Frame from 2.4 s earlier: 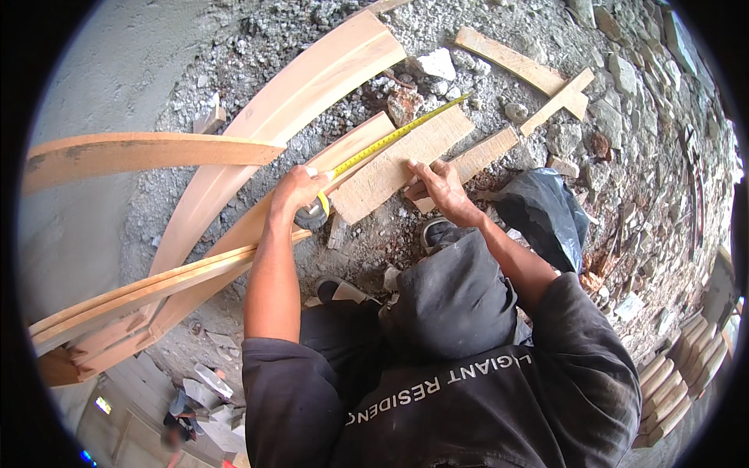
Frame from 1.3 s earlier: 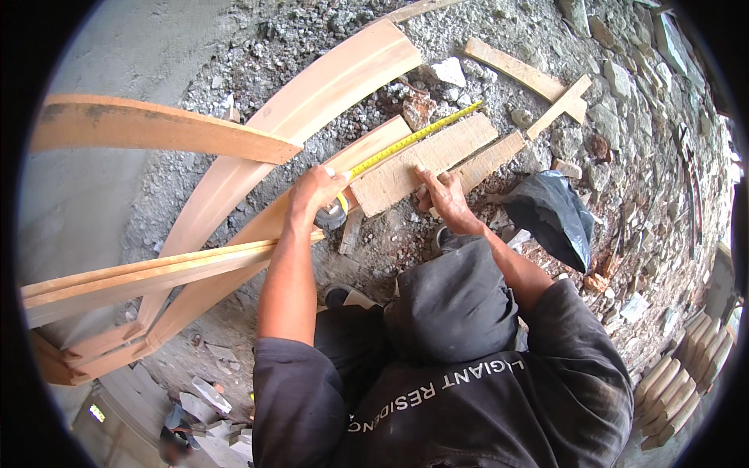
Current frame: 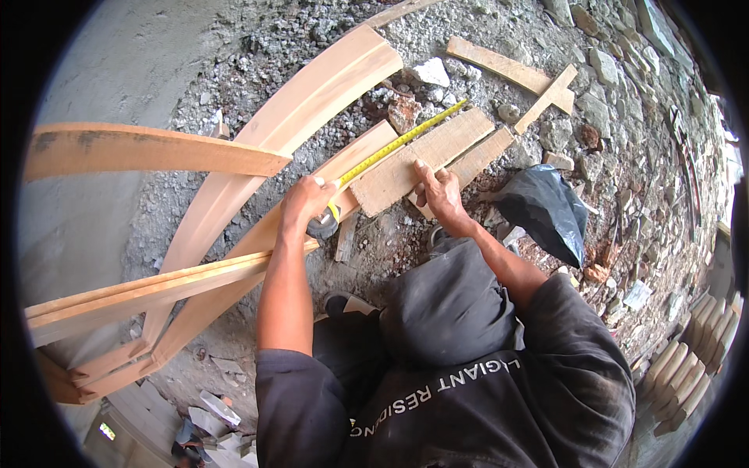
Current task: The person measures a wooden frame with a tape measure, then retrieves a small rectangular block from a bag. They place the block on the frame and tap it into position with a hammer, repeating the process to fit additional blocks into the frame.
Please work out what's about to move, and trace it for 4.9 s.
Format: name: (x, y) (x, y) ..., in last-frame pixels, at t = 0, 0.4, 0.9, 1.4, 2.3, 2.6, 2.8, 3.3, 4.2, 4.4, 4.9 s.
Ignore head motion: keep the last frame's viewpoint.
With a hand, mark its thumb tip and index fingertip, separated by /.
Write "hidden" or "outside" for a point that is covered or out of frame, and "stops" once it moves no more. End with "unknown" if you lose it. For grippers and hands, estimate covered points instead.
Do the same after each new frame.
yellow tape measure: (324, 222) (325, 222) (324, 221) (319, 220) (323, 219) (322, 220) (321, 219) (342, 218) (337, 221) (332, 227) (320, 239)
wide rough wooden plank: (421, 161) (415, 165) (423, 165) (506, 144) (495, 144) stops
narrow wooden strip: (545, 99) (545, 99) (545, 99) (545, 99) (548, 96) (469, 167) (418, 164) (408, 159) stops
left hand: (332, 185)/(321, 190) (334, 184)/(322, 190) (334, 183)/(324, 188) (332, 183)/(320, 190) (336, 181)/(324, 184) (333, 182)/(321, 188) (330, 178)/(321, 190) (351, 173)/(349, 190) (347, 177)/(345, 194) (348, 186)/(344, 205) (341, 201)/(331, 215)
right hand: (420, 160)/(421, 187) (417, 163)/(422, 186) (416, 162)/(422, 188) (481, 135)/(482, 161) (541, 94)/(545, 102) (473, 144)/(468, 146) (407, 172)/(406, 181) (392, 169)/(397, 190) (449, 122)/(449, 129) (449, 122)/(450, 129) (455, 126)/(460, 126)

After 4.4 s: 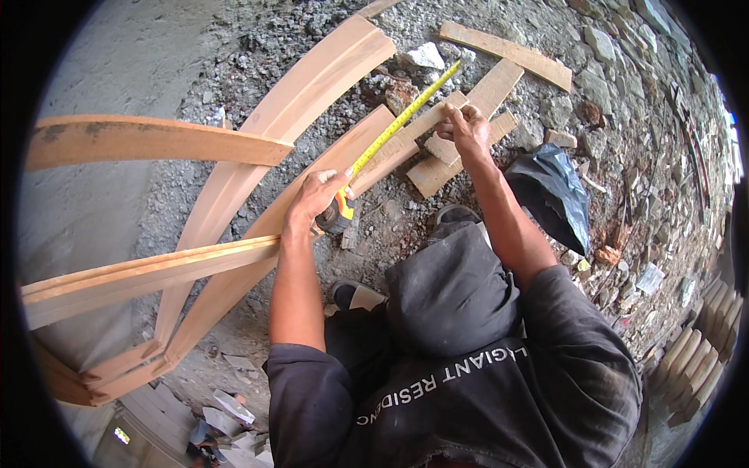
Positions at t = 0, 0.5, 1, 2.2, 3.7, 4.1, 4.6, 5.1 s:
yellow tape measure: (336, 213) (324, 226) (316, 221) (335, 221) (350, 237) (383, 267) hidden hidden
narrow wooden strip: (408, 133) (410, 138) (411, 137) (412, 137) (413, 132) (412, 133) (412, 129) (420, 122)
left hand: (350, 172)/(347, 192) (344, 187)/(335, 203) (331, 181)/(316, 194) (343, 185)/(330, 186) (359, 198)/(358, 210) (401, 245)/(385, 245) (412, 187)/(397, 155) (407, 181)/(392, 152)
right hand: (447, 104)/(448, 112) (453, 107)/(459, 108) (454, 107)/(471, 100) (462, 101)/(475, 90) (460, 104)/(478, 89) (459, 103)/(475, 90) (459, 103)/(473, 90) (497, 112)/(502, 114)

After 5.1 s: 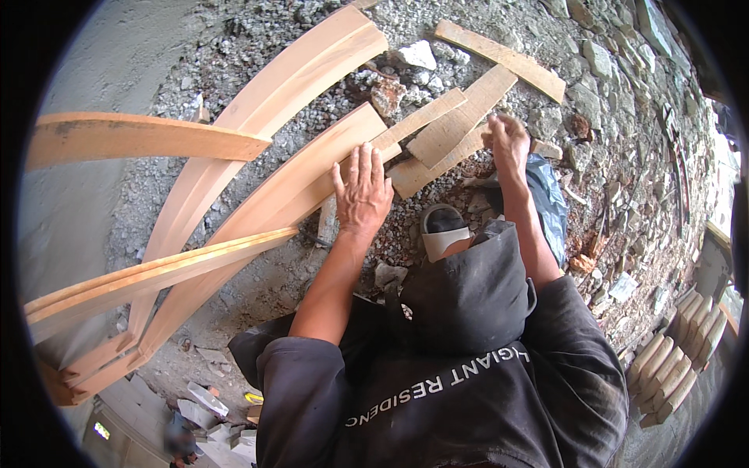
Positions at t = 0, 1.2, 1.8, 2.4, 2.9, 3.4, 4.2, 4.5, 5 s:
wide rough wooden plank: (463, 117) (374, 115) (368, 132) (369, 134) (384, 118) (388, 115) (378, 101) (378, 88) (384, 104)
narrow wooden strip: (408, 125) (393, 136) (406, 127) (407, 130) (414, 125) stops
right hand: (487, 117)/(491, 118) (433, 87)/(429, 76) (386, 95)/(394, 86) (428, 119)/(404, 79) (446, 107)/(424, 65) (448, 101)/(425, 62) (418, 70)/(429, 70) (420, 45)/(424, 43) (425, 49)/(422, 48)

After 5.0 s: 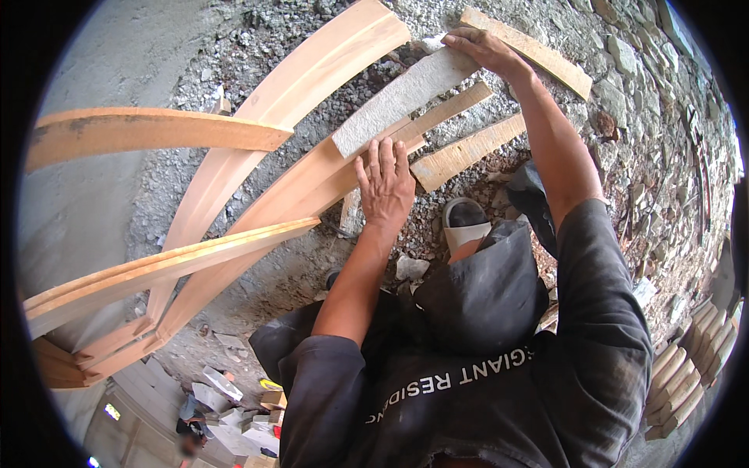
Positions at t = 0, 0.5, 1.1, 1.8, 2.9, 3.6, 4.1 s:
wide rough wooden plank: (405, 97) (408, 103) (404, 107) (401, 110) (398, 112) (401, 107) (403, 105)
narrow wooden strip: (433, 116) (432, 117) (435, 117) (434, 117) (426, 122) (468, 99) (471, 100)
left hand: (404, 172)/(399, 145) (402, 171)/(397, 144) (403, 171)/(398, 146) (402, 168)/(398, 145) (404, 168)/(400, 146) (402, 156)/(391, 130) (392, 152)/(396, 134)
right hand: (446, 42)/(443, 41) (452, 51)/(452, 45) (472, 69)/(468, 63) (468, 68)/(465, 63) (453, 83)/(448, 66) (409, 139)/(403, 131) (408, 139)/(402, 132)

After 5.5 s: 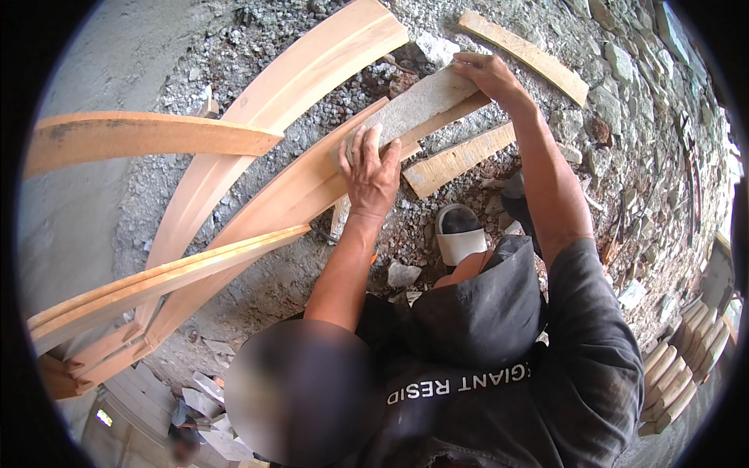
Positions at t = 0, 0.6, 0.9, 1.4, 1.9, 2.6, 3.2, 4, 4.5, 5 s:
black plastic bag: (516, 201) (516, 201) (516, 201) (516, 201) (516, 201) (516, 201) (516, 201) (516, 201) (516, 201) (550, 204)
right hand: (454, 67)/(456, 57) (479, 55)/(477, 55) (473, 73)/(475, 76) (467, 70)/(469, 71) (451, 59)/(461, 68) (453, 57)/(459, 64) (469, 67)/(472, 78) (459, 64)/(464, 77) (553, 80)/(552, 87) (560, 193)/(559, 172)

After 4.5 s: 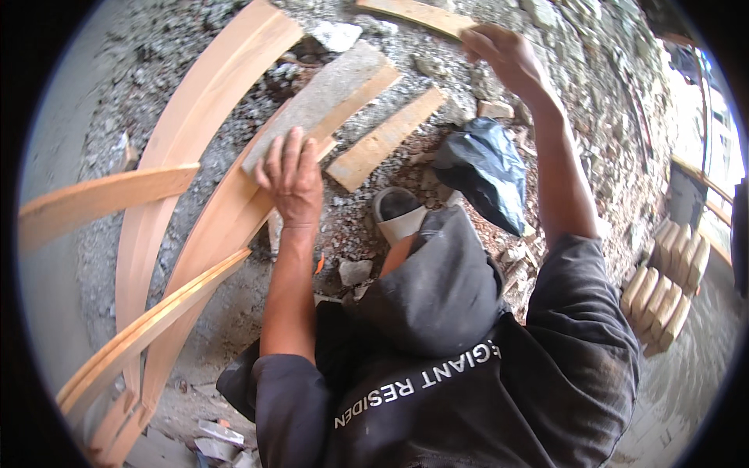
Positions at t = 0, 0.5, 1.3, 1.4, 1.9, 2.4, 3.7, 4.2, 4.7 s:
black plastic bag: (485, 170) (491, 167) (480, 154) (481, 154) (495, 147) (500, 113) (467, 73) (471, 70) (475, 80)
right hand: (470, 38)/(470, 46) (499, 153)/(493, 132) (476, 158)/(483, 144) (476, 158)/(483, 144) (499, 129)/(502, 124) (500, 106)/(495, 102) (463, 75)/(469, 77) (476, 75)/(486, 55) (471, 82)/(480, 84)

